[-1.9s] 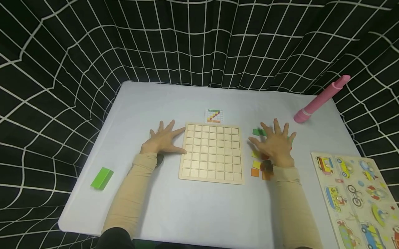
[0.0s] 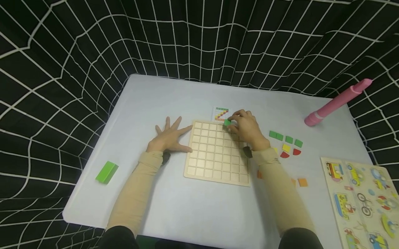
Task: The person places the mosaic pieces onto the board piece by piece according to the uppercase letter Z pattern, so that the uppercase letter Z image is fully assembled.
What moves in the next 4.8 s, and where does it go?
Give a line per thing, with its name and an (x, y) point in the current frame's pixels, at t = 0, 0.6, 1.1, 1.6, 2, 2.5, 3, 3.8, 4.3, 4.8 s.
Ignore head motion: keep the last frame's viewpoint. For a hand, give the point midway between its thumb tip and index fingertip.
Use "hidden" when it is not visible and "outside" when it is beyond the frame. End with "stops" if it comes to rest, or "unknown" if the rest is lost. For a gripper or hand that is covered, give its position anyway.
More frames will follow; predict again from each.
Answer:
green square tile: (228, 123) (208, 126) stops
green square tile: (273, 134) (273, 134) (273, 134) (273, 134) (273, 134) (274, 134) (273, 134) (228, 124) (214, 126) (213, 127)
right hand: (233, 123) (212, 126) (210, 126) (216, 124) (258, 125) (277, 134) (277, 134) (233, 124) (217, 127) (217, 128)

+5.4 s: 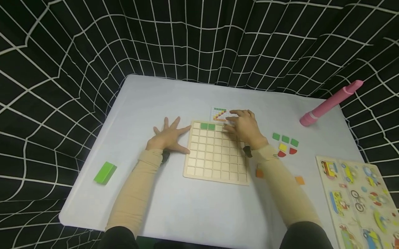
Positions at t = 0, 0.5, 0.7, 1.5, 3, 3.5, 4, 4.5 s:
green square tile: (276, 137) (276, 137) (276, 137) (276, 137) (219, 127) stops
right hand: (230, 123) (266, 131) (275, 135) (278, 137) (222, 128) (225, 126) (264, 128) (289, 139)

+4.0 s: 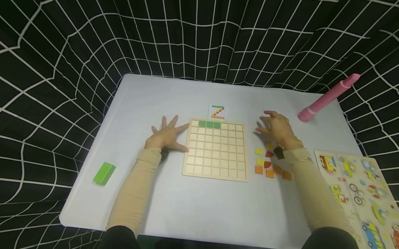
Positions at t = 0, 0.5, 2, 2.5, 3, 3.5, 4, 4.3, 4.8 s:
green square tile: (283, 134) (283, 134) (229, 124) (224, 126) stops
right hand: (262, 124) (288, 134) (233, 125) (228, 126) (235, 122) (267, 125) (297, 139) (296, 139) (295, 136)

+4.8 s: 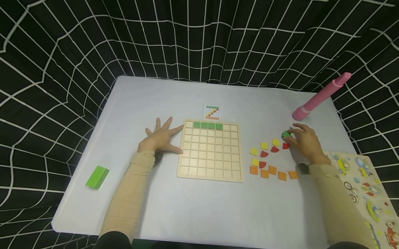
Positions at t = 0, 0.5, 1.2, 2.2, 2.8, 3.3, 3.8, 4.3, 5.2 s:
green square tile: (286, 135) (257, 126) (228, 127) stops
red quarter-circle tile: (286, 146) (286, 146) (286, 146) (286, 146) (286, 146) (286, 146) (286, 146) (285, 143) (243, 127)
right hand: (290, 135) (262, 127) (231, 127) (238, 125) (268, 131) (287, 143) (288, 148) (287, 145) (245, 129)

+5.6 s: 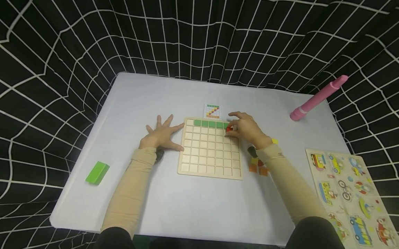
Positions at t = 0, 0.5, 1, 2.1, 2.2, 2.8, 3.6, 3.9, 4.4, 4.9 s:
yellow quarter-circle tile: (275, 141) (275, 141) hidden (274, 141) (274, 141) (275, 136) (234, 126) (222, 129) (219, 131) (220, 131)
right hand: (231, 132) (229, 133) (247, 132) (280, 143) (280, 144) (281, 139) (242, 126) (229, 129) (226, 133) (235, 132)

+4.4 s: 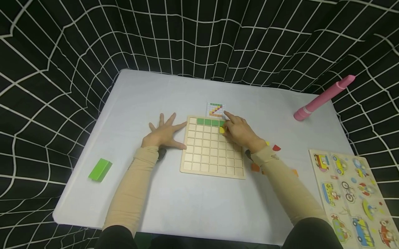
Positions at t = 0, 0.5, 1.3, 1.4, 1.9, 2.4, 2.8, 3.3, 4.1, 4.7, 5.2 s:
red quarter-circle tile: (276, 148) (276, 148) (276, 148) (276, 148) (277, 148) (272, 142) (248, 135) (226, 136) (222, 137) stops
right hand: (229, 132) (238, 131) (277, 145) (279, 147) (279, 150) (274, 144) (250, 138) (228, 138) (231, 137) (265, 142) (273, 144)

